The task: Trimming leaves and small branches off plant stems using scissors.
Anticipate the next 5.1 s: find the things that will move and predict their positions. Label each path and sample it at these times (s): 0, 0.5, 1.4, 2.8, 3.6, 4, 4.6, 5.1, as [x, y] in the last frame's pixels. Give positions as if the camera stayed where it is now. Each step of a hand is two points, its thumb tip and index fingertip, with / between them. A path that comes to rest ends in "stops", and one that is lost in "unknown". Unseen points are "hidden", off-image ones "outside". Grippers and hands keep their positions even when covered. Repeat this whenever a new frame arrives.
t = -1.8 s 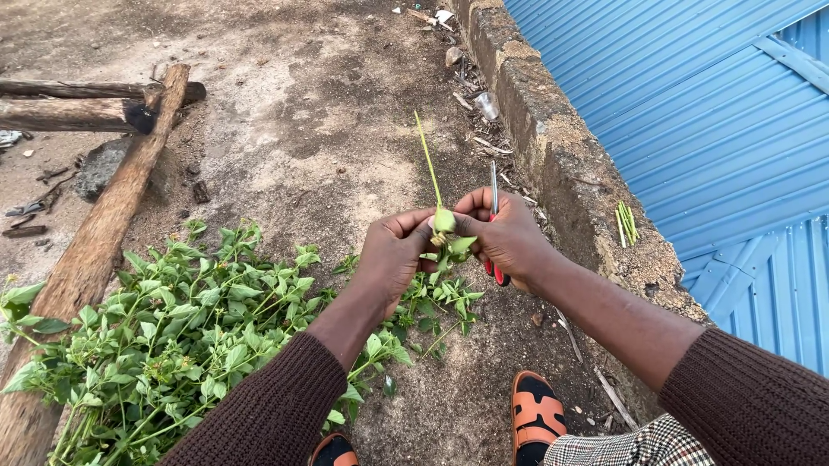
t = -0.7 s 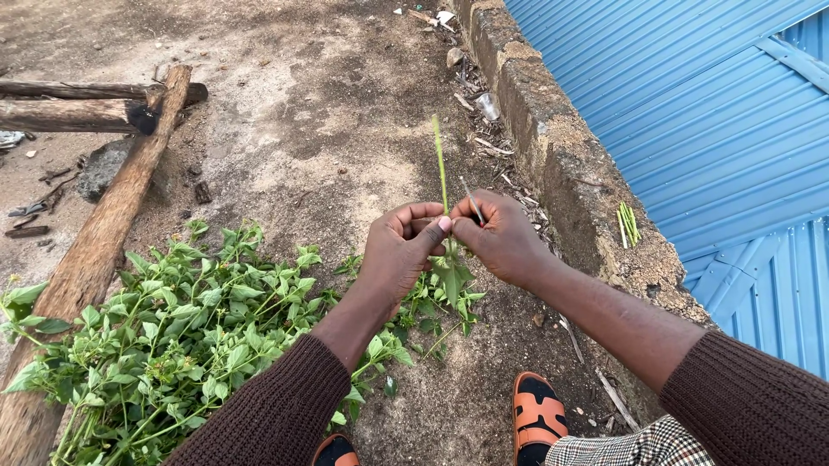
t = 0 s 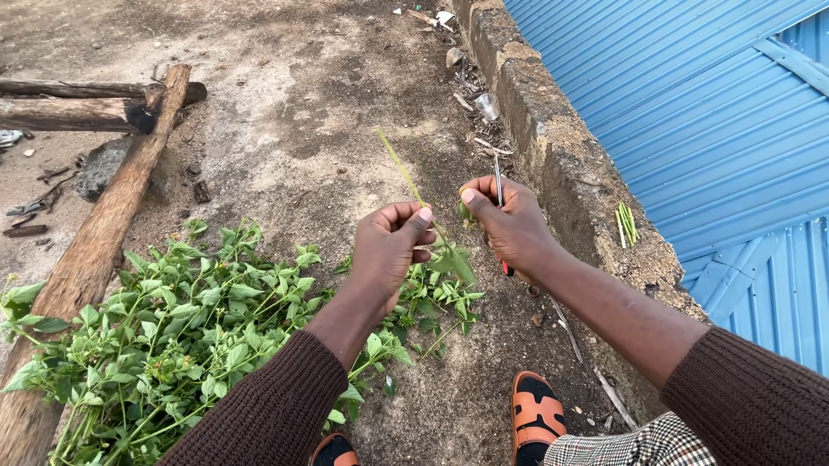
red and black scissors: [500, 207] [516, 193] [475, 236] [473, 230] [475, 217] [524, 182] [496, 204] [476, 229]
thin green plant stem: [420, 201] [419, 202] [415, 200] [433, 206] [436, 206] [421, 201] [422, 201] [408, 198]
small green leaf: [464, 211] [473, 193] hidden hidden hidden hidden hidden hidden
left hand: [430, 215]/[432, 214] [426, 215]/[427, 216] [420, 213]/[422, 211] [438, 228]/[440, 232] [440, 225]/[445, 232] [429, 216]/[432, 222] [430, 220]/[432, 225] [418, 209]/[422, 196]
right hand: [464, 198]/[462, 204] [490, 184]/[486, 183] [442, 238]/[433, 241] [449, 234]/[451, 235] [452, 222]/[456, 235] [488, 175]/[486, 178] [460, 209]/[464, 206] [450, 230]/[449, 237]

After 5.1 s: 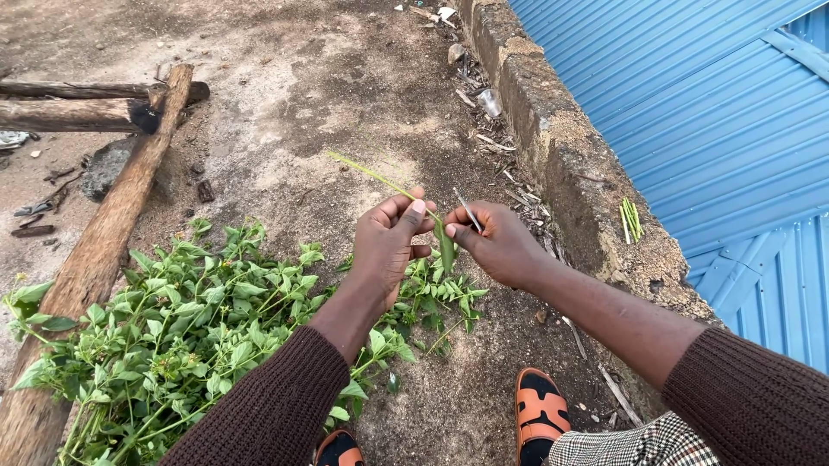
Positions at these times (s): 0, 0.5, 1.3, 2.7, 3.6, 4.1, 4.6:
red and black scissors: [477, 227] [473, 226] [475, 224] [481, 207] [489, 204] [477, 216] [470, 223]
thin green plant stem: [408, 195] [415, 195] [422, 198] [406, 196] [413, 200] [441, 216] [438, 226]
left hand: [418, 207]/[422, 194] [428, 207]/[432, 205] [437, 220]/[441, 222] [424, 210]/[426, 216] [447, 213]/[451, 245] [440, 224]/[438, 224] [443, 230]/[442, 234]
right hand: [450, 228]/[450, 234] [448, 234]/[449, 235] [455, 233]/[458, 242] [449, 208]/[448, 203] [466, 206]/[467, 213] [449, 221]/[448, 220] [461, 224]/[467, 236]

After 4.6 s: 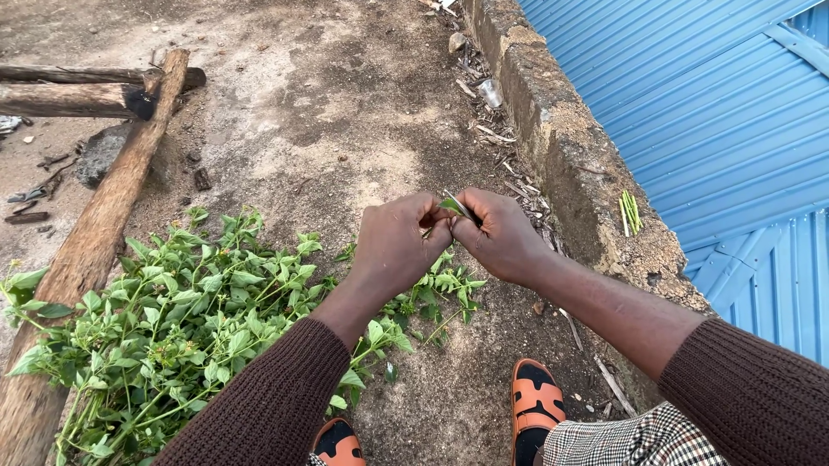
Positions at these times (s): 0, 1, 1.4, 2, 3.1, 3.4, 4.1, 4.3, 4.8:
red and black scissors: [470, 217] [468, 225] [492, 217] [491, 226] [476, 236] [466, 243] [426, 215] [427, 213] [450, 181]
thin green plant stem: [438, 220] [429, 209] [456, 206] [455, 211] [438, 204] [435, 207] [387, 194] [389, 196] [408, 196]
left hand: [444, 224]/[442, 228] [416, 190]/[422, 194] [434, 212]/[440, 202] [434, 237]/[425, 163] [473, 232]/[475, 230] [467, 233]/[466, 233] [420, 196]/[430, 201] [422, 197]/[434, 208] [413, 197]/[421, 195]
right hand: [461, 218]/[467, 230] [436, 237]/[436, 238] [449, 214]/[446, 218] [454, 222]/[445, 219] [475, 179]/[449, 175] [460, 195]/[429, 189] [443, 252]/[433, 247] [435, 252]/[428, 256] [458, 214]/[453, 220]

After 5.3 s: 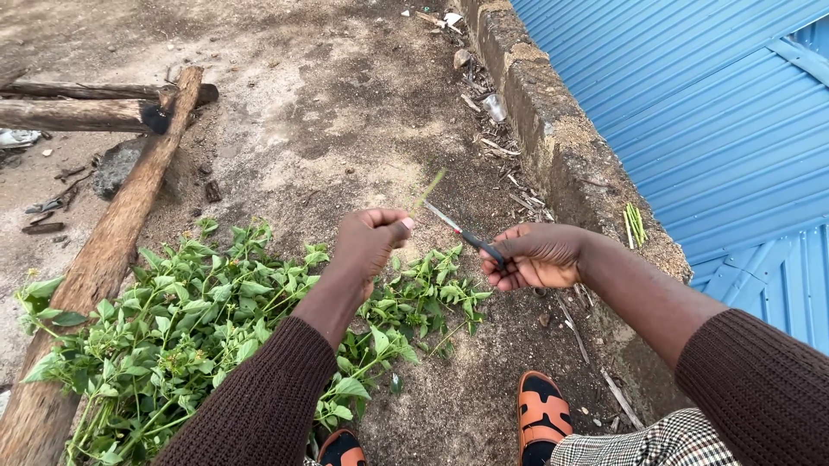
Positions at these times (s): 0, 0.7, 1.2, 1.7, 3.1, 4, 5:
red and black scissors: [464, 234] [459, 242] [457, 239] [453, 244] [462, 210] [453, 224] [459, 219]
thin green plant stem: [412, 215] [413, 215] [417, 221] [421, 225] [400, 220] [410, 224] [412, 235]
left hand: [407, 225]/[407, 218] [414, 234]/[414, 230] [410, 239]/[405, 240] [418, 237]/[418, 238] [411, 224]/[411, 224] [442, 240]/[442, 234] [441, 248]/[453, 227]
right hand: [489, 250]/[493, 263] [484, 252]/[483, 267] [483, 255]/[482, 265] [482, 258]/[480, 268] [470, 239]/[468, 250] [456, 225]/[461, 230] [468, 219]/[457, 219]

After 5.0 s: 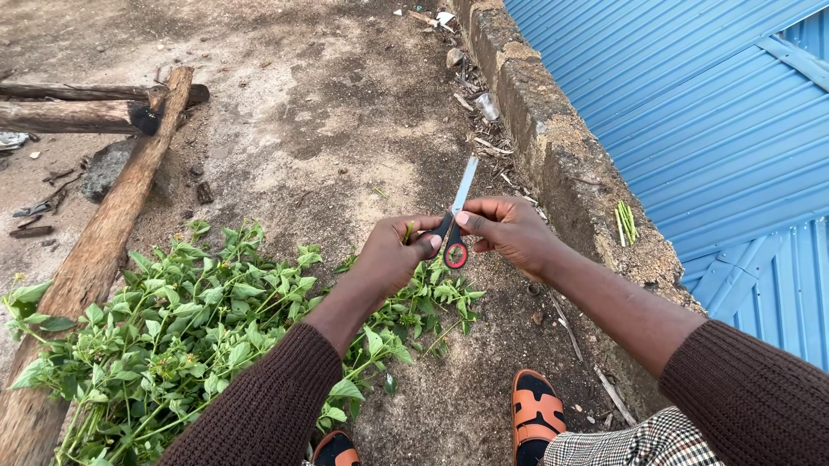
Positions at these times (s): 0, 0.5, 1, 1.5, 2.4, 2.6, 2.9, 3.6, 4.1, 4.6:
red and black scissors: [455, 217] [455, 212] [443, 221] [444, 238] [412, 226] [401, 235] [398, 235] [397, 203] [445, 260] [436, 246]
thin green plant stem: [408, 233] [404, 226] [414, 226] [418, 233] [391, 230] [379, 236] [374, 241] [392, 250] [405, 257] [400, 251]
folded dark green leaf: hidden hidden hidden hidden hidden hidden hidden [447, 100] [436, 203] [436, 219]
left hand: [437, 246]/[449, 225] [427, 237]/[436, 223] [440, 229]/[442, 222] [440, 241]/[439, 242] [410, 231]/[410, 232] [399, 235]/[400, 236] [396, 243]/[397, 241] [393, 205]/[394, 207] [442, 260]/[449, 248] [435, 249]/[441, 239]
right hand: [463, 217]/[452, 217] [466, 213]/[453, 215] [456, 221]/[451, 224] [453, 218]/[455, 223] [409, 315]/[401, 307] [378, 295]/[380, 293] [400, 282]/[402, 277] [463, 123]/[461, 109] [463, 199]/[451, 187] [444, 237]/[435, 203]

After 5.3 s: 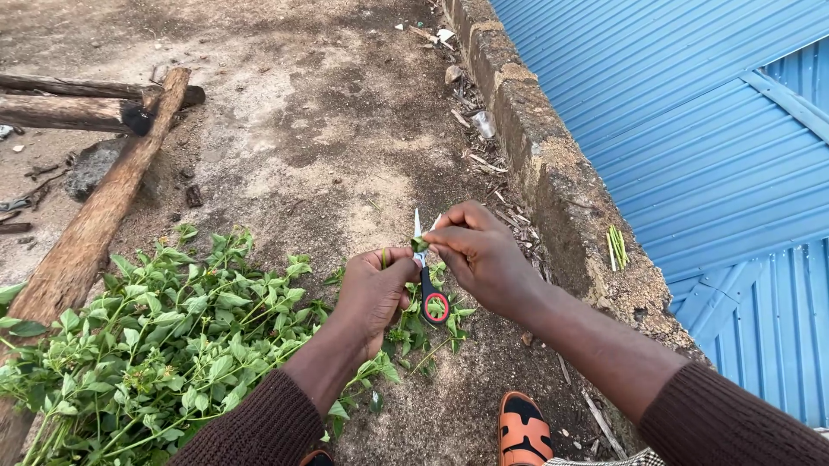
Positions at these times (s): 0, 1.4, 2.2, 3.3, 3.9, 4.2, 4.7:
folded dark green leaf: [420, 243] [451, 215] [434, 242] hidden [438, 242] [446, 231] [412, 254]
left hand: [422, 269]/[421, 265] [417, 287]/[423, 280] [412, 282]/[417, 276] [420, 253]/[428, 261] [410, 260]/[412, 271] [413, 260]/[408, 272] [416, 269]/[411, 278]
right hand: [435, 251]/[427, 243] [464, 223]/[458, 225] [450, 243]/[439, 244] [431, 255]/[418, 262] [446, 250]/[438, 254] [455, 239]/[453, 242] [427, 270]/[418, 255]

